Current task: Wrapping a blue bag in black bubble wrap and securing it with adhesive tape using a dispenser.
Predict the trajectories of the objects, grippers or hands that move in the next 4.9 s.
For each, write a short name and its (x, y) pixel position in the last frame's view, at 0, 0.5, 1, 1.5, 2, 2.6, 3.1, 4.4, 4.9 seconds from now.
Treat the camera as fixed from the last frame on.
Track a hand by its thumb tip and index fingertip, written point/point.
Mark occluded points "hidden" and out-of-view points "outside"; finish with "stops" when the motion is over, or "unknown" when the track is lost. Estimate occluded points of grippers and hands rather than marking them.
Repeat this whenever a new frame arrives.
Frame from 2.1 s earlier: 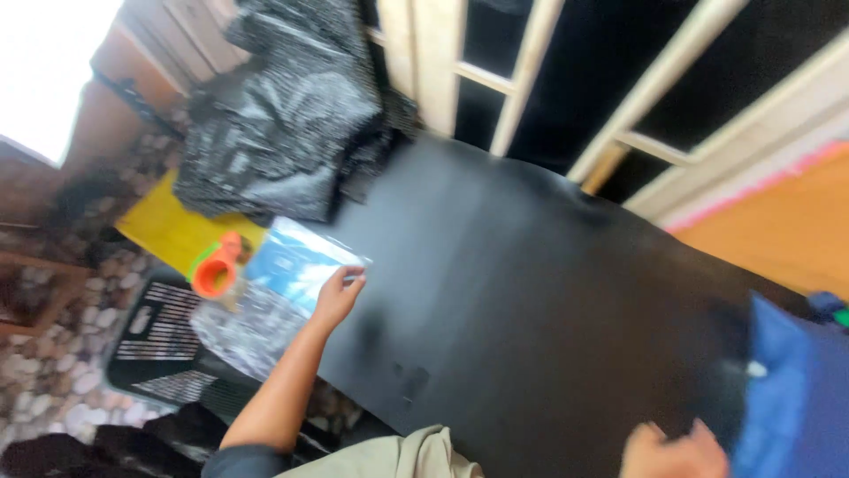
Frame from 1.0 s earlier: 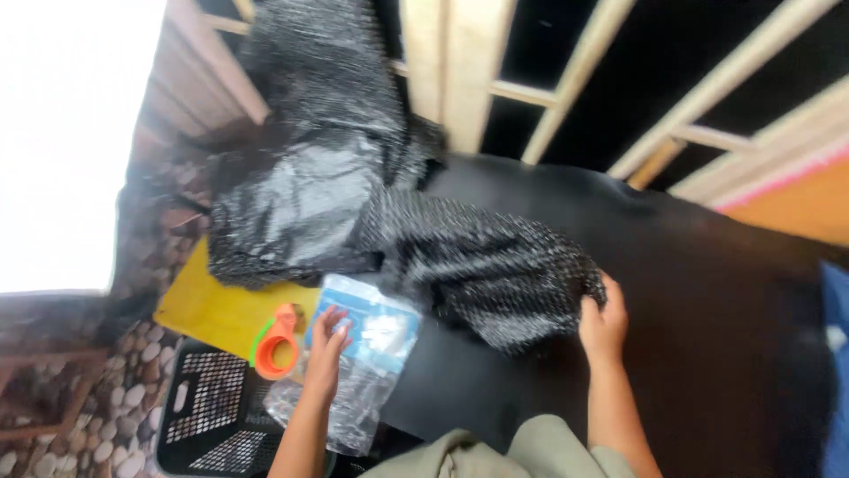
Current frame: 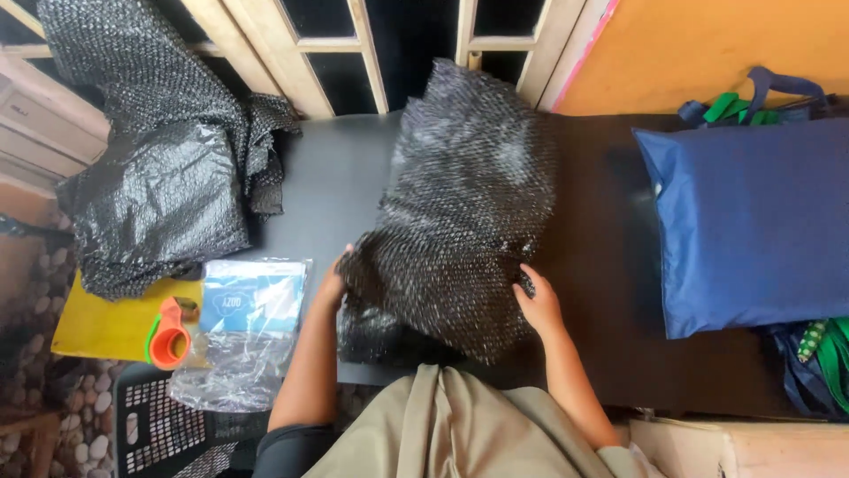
black bubble wrap sheet: (454, 219) (465, 231) (462, 240) (439, 241) (426, 242) (405, 259) (399, 205) (383, 254) (421, 257)
left hand: (352, 256)/(353, 260) (410, 282)/(409, 280) (484, 321)/(433, 263) (410, 268)/(424, 260) (255, 288)/(262, 272) (279, 283)/(235, 295) (293, 236)/(284, 224) (103, 276)/(52, 300) (406, 338)/(385, 291)
right hand: (514, 286)/(522, 265) (503, 287)/(522, 265) (520, 285)/(522, 276) (488, 280)/(487, 272) (562, 273)/(584, 246) (524, 272)/(563, 254) (526, 229)/(552, 232) (618, 326)/(658, 342) (648, 338)/(676, 353)

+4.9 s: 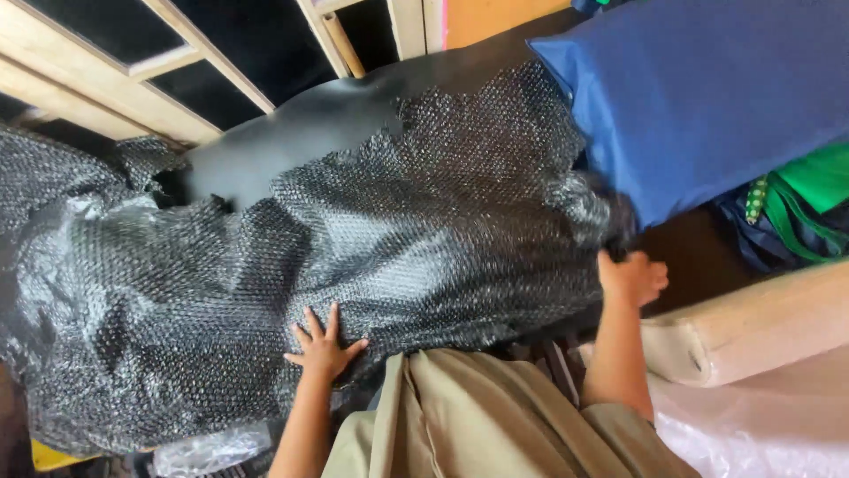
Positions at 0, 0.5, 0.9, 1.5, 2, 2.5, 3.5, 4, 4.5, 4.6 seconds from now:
black bubble wrap sheet: (352, 259) (365, 242) (367, 245) (361, 245) (322, 269) (322, 269) (514, 195) (266, 249) (218, 268) (218, 268)
filled blue fabric bag: (710, 93) (710, 93) (693, 82) (690, 69) (540, 199) (477, 210) (335, 244) (479, 184) (459, 181) (425, 195)
left hand: (367, 341)/(333, 303) (453, 279)/(421, 237) (462, 265)/(429, 220) (459, 251)/(431, 217) (424, 276)/(400, 267) (335, 317)/(310, 301) (263, 342)/(203, 334) (393, 260)/(330, 241) (341, 254)/(296, 237) (303, 269)/(263, 255)
right hand: (600, 258)/(631, 262) (623, 169)/(651, 168) (654, 136)/(675, 160) (658, 104)/(676, 132) (674, 157)/(709, 151) (647, 178)/(652, 202) (601, 160)/(610, 155) (708, 137)/(751, 127) (605, 163)/(607, 179) (568, 187)/(575, 203)

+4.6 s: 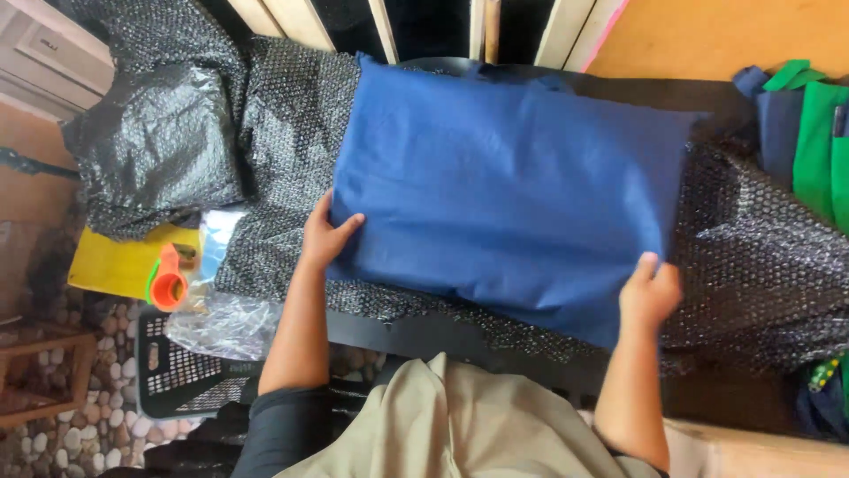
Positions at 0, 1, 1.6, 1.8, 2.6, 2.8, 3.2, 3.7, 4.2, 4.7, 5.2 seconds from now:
black bubble wrap sheet: (292, 179) (272, 187) (330, 228) (335, 236) (338, 227) (343, 198) (363, 168) (376, 147) (380, 130) (382, 141) (388, 177)
left hand: (367, 215)/(337, 187) (247, 241)/(238, 235) (393, 280)/(403, 244) (399, 289)/(404, 252) (290, 174)/(305, 174) (303, 109)/(328, 125) (369, 53)/(371, 64) (357, 59)/(359, 74) (356, 35)/(351, 23) (397, 233)/(393, 184) (395, 232)/(353, 188)
right hand: (649, 253)/(647, 271) (441, 289)/(426, 253) (422, 282)/(420, 251) (402, 254)/(401, 247) (375, 267)/(380, 230) (375, 267)/(377, 229) (374, 259)/(380, 225) (377, 262)/(382, 229) (383, 270)/(386, 231) (493, 249)/(493, 232) (605, 274)/(614, 288)

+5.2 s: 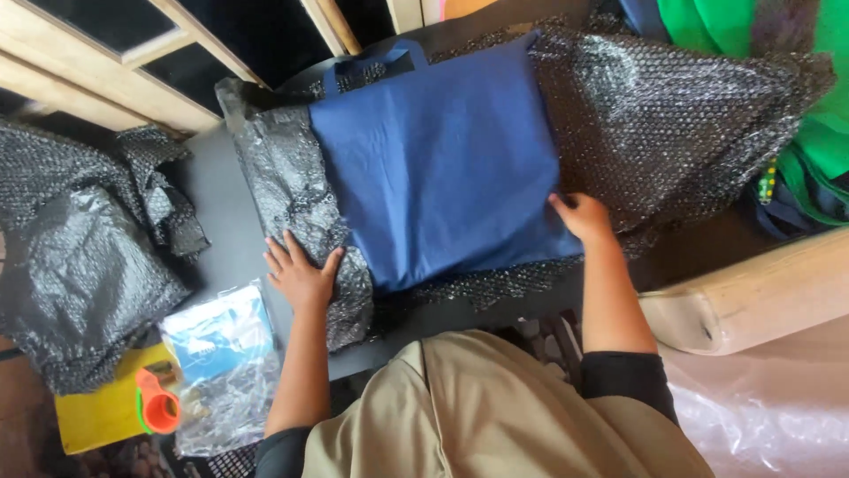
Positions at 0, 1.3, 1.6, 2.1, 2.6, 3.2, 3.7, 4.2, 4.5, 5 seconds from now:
black bubble wrap sheet: (302, 206) (646, 129) (639, 103) (415, 185) (399, 195) (410, 193) (411, 194) (403, 192) (413, 176) (405, 172)
filled blue fabric bag: (431, 173) (340, 200) stops
left hand: (343, 251)/(283, 231) (343, 243)/(294, 232) (340, 243)/(291, 233) (337, 233)/(336, 224) (347, 253)/(341, 238) (348, 254)/(345, 242) (355, 260)/(350, 248) (358, 263)/(351, 249) (320, 222)/(300, 199) (330, 215)/(331, 183)
right hand: (548, 193)/(564, 201) (693, 149)/(710, 154) (578, 152)/(602, 131) (414, 306)/(394, 309) (431, 330)/(409, 331) (552, 277)/(576, 246) (562, 288)/(560, 284) (497, 204)/(499, 174) (378, 200)/(367, 167) (357, 175)/(348, 167)

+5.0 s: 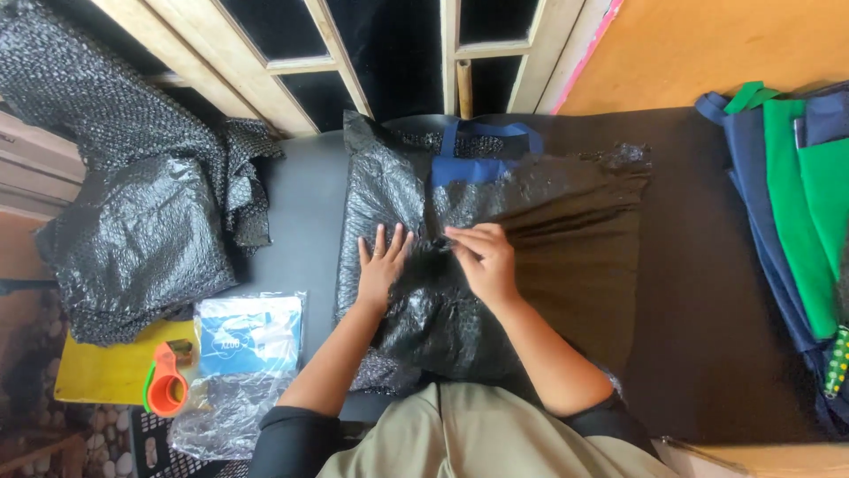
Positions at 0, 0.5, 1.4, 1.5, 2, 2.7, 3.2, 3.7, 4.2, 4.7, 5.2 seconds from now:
black bubble wrap sheet: (491, 252) (490, 251) (475, 244) (478, 242) (496, 243) (492, 243) (491, 241) (481, 266) (489, 260) (484, 249) (490, 261)
filled blue fabric bag: (471, 170) (471, 170) (471, 170) (471, 170) (471, 170) (471, 170) (471, 170) (471, 170) (499, 130) (465, 179) (431, 228)
left hand: (399, 262)/(412, 234) (432, 282)/(415, 243) (417, 284)/(416, 247) (416, 283)/(416, 247) (402, 252)/(407, 225) (415, 251)/(414, 231) (419, 263)/(422, 219) (402, 251)/(407, 230) (403, 250)/(410, 228) (404, 251)/(403, 224) (229, 394)/(219, 382)
right hand: (450, 245)/(446, 236) (427, 257)/(425, 251) (441, 140)/(445, 133) (430, 155)/(435, 125) (444, 247)/(440, 228) (416, 232)/(416, 230) (409, 258)/(416, 230) (462, 247)/(460, 219) (620, 305)/(638, 304) (621, 280)/(641, 278) (592, 334)/(633, 308)

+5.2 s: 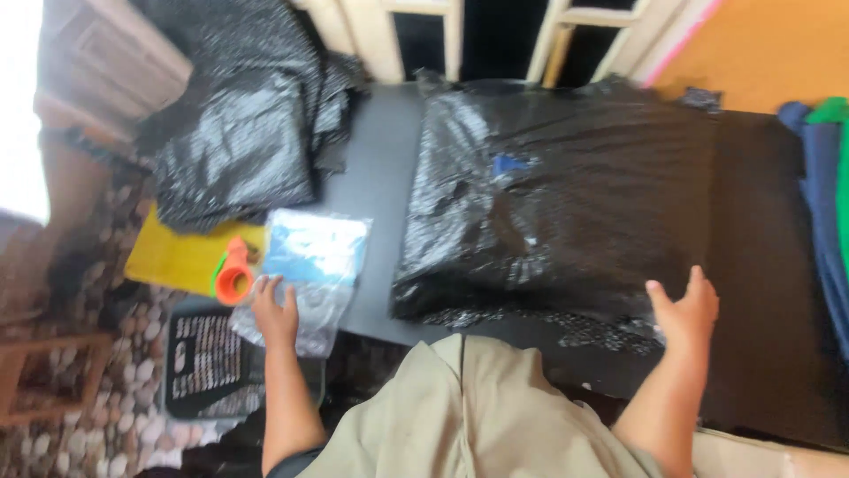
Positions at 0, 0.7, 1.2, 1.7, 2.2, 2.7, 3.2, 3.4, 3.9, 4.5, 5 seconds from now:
orange tape dispenser: (233, 276) (231, 266) (204, 259) (395, 290) (500, 301) (533, 303) (510, 308) (481, 306) (437, 315) (440, 316) (465, 328)
left hand: (291, 287)/(284, 275) (245, 269)/(250, 280) (208, 274)/(209, 277) (380, 316)/(389, 295) (498, 328)/(498, 307) (532, 331)/(527, 315) (524, 345)/(510, 314) (482, 330)/(474, 319) (438, 331)/(430, 325) (428, 366)/(419, 337) (450, 360)/(439, 348)
right hand: (651, 284)/(694, 268) (486, 266)/(491, 236) (500, 282)/(507, 253) (433, 281)/(455, 258) (523, 293)/(533, 274) (566, 294)/(574, 296) (530, 288)/(538, 295) (488, 305)/(499, 302) (439, 314)/(451, 314) (482, 277)/(490, 280) (544, 265)/(568, 267)

